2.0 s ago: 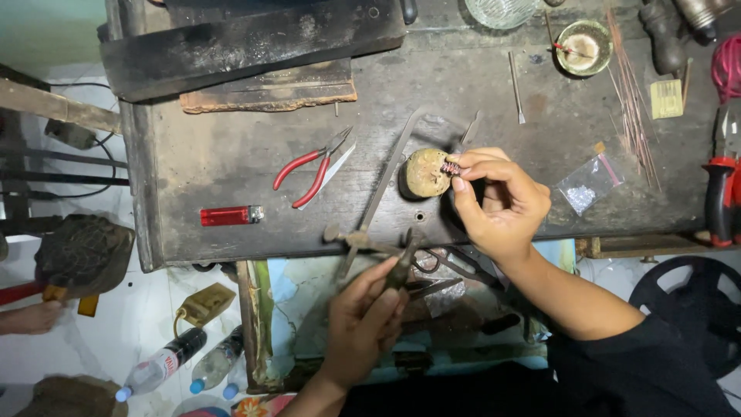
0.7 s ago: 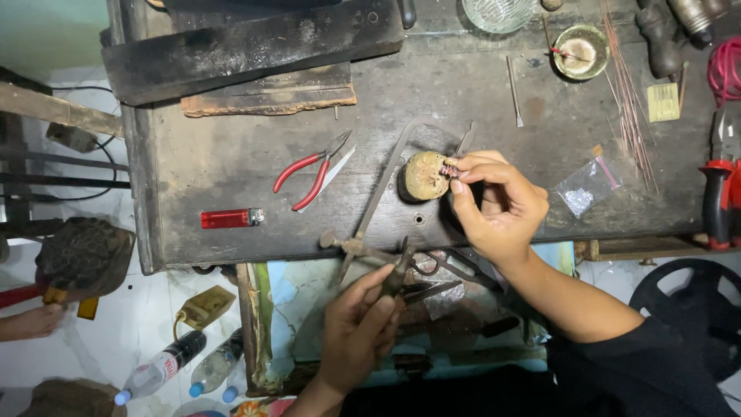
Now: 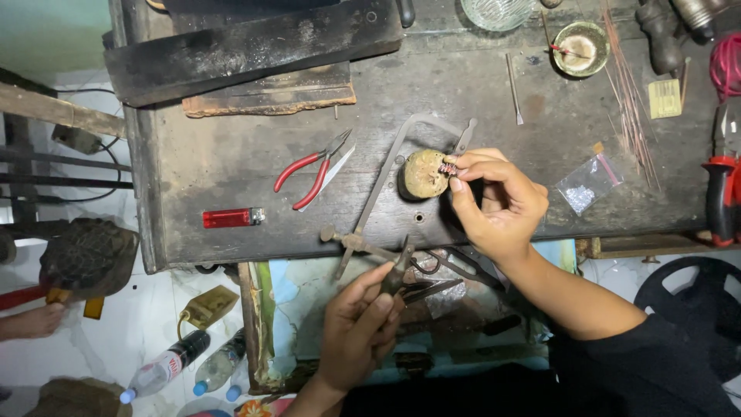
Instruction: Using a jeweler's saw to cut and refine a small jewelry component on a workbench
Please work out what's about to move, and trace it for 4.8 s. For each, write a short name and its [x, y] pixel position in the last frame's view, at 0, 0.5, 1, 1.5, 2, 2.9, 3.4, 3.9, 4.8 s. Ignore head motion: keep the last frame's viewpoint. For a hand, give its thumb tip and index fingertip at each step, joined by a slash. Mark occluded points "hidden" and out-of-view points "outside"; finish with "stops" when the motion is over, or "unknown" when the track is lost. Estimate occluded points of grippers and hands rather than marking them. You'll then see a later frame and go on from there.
jeweler's saw: [369, 205] [368, 212] [368, 209] [369, 208] [343, 214] [350, 191] stops
small copper jewelry piece: [448, 169] [449, 169] [449, 168] [449, 168] [451, 168] [537, 219] [536, 232] [531, 237] [523, 225]
left hand: [388, 298]/[393, 262] [388, 302]/[393, 266] [388, 300]/[392, 264] [387, 299]/[390, 263] [367, 300]/[369, 265] [366, 281]/[373, 246] stops
right hand: [457, 176]/[462, 179] [458, 176]/[463, 179] [459, 175]/[464, 179] [459, 176]/[463, 180] [459, 174]/[465, 179] [526, 233]/[572, 234] [517, 243]/[581, 249] [511, 251]/[583, 240] [517, 239]/[569, 234]

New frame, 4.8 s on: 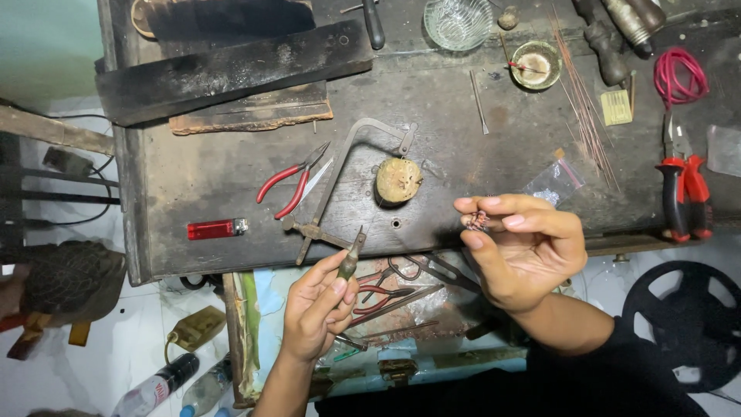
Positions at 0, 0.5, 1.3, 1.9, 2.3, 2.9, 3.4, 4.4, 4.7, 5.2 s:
jeweler's saw: [324, 200] [324, 200] [323, 200] [417, 226] [435, 221] [437, 222] [438, 221] [455, 213] stops
small copper jewelry piece: [476, 221] [470, 226] [470, 225] [416, 177] stops
left hand: [343, 284]/[349, 252] [343, 284]/[349, 252] [343, 285]/[349, 252] [373, 298]/[371, 266] [383, 284]/[381, 251] [380, 279]/[380, 247] [377, 279]/[380, 247] [389, 275]/[388, 247] [387, 275]/[386, 251] [384, 273]/[389, 239]
right hand: [472, 234]/[516, 227] [483, 238]/[485, 223] [490, 226]/[480, 208] [423, 177]/[425, 175] stops

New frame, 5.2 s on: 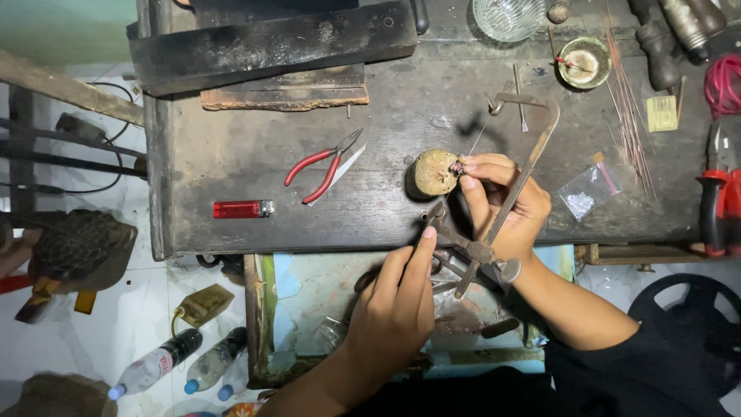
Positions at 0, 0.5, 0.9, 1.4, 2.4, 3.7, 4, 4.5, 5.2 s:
jeweler's saw: [505, 208] [498, 217] [500, 217] [502, 223] [494, 238] [492, 235] [498, 225] [491, 236] [490, 238]
left hand: [421, 266]/[430, 231] [415, 277]/[419, 245] [415, 277]/[422, 245] [416, 281]/[421, 251] [415, 295]/[417, 266] [415, 288]/[416, 262] [418, 286]/[418, 256] [410, 287]/[417, 258] [411, 287]/[414, 265]

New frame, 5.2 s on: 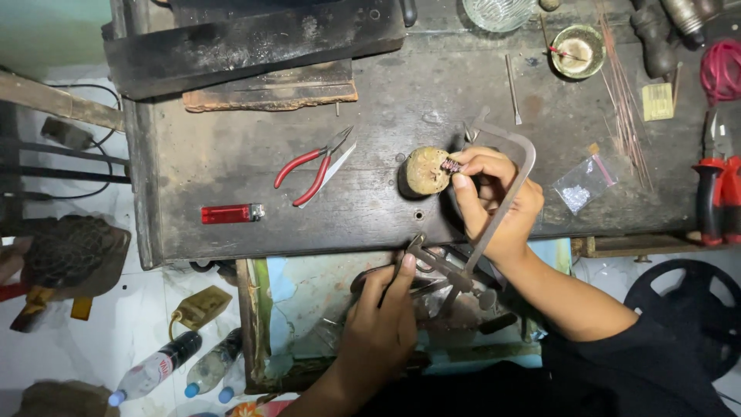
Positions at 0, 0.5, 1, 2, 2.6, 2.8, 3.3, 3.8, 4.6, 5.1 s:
jeweler's saw: [485, 237] [476, 250] [408, 216] [380, 190] [371, 201] [374, 197] [376, 191] [379, 189] [372, 202] [370, 207]
left hand: [407, 290]/[409, 268] [407, 298]/[405, 270] [399, 294]/[403, 267] [398, 284]/[403, 248] [390, 292]/[397, 257] [392, 289]/[400, 255] [394, 284]/[402, 251] [400, 279]/[405, 247] [393, 289]/[400, 256] [389, 293]/[395, 259]

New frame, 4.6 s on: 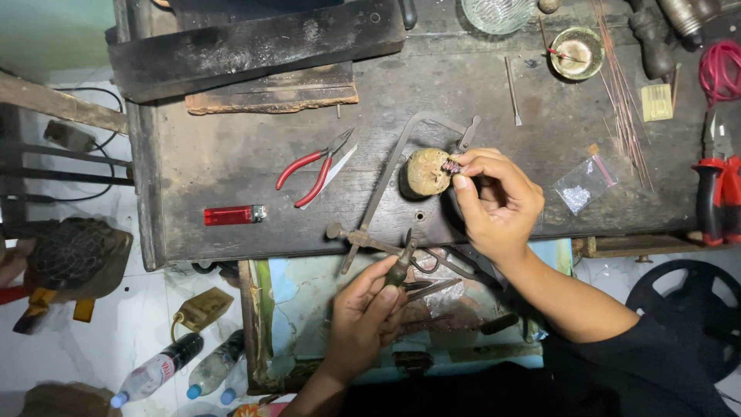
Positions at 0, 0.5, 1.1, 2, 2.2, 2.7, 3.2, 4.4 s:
jeweler's saw: [373, 203] [370, 208] [342, 215] [349, 205] [351, 205] [350, 203] [350, 205] [484, 218]
small copper jewelry piece: [450, 167] [451, 165] [452, 166] [527, 216] [531, 223] [527, 217] [516, 214] [452, 168]
left hand: [394, 290]/[400, 257] [389, 294]/[395, 259] [374, 296]/[374, 263] [378, 290]/[376, 257] [378, 290]/[377, 256] [377, 290]/[377, 256] [377, 290]/[377, 257] [420, 279]/[416, 248]
right hand: [462, 172]/[464, 177] [462, 171]/[465, 176] [463, 174]/[468, 175] [523, 230]/[573, 229] [524, 238]/[578, 238] [510, 228]/[576, 240] [506, 226]/[567, 234] [460, 176]/[464, 175]

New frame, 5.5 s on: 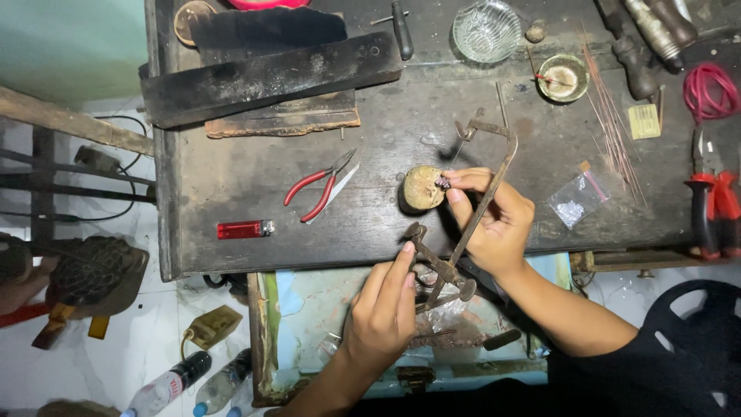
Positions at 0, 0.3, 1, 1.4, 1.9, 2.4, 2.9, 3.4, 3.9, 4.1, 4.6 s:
jeweler's saw: [470, 228] [482, 225] [487, 218] [488, 216] [483, 224] [479, 234] [471, 254] [474, 256] [480, 248] [486, 236] [482, 242]
left hand: [409, 278]/[408, 246] [411, 280]/[414, 249] [417, 271]/[415, 258] [417, 268]/[415, 251] [414, 277]/[413, 260] [410, 288]/[409, 259] [403, 305]/[402, 289] [404, 300]/[404, 287] [409, 297]/[409, 277] [409, 289]/[409, 271] [405, 294]/[409, 276]

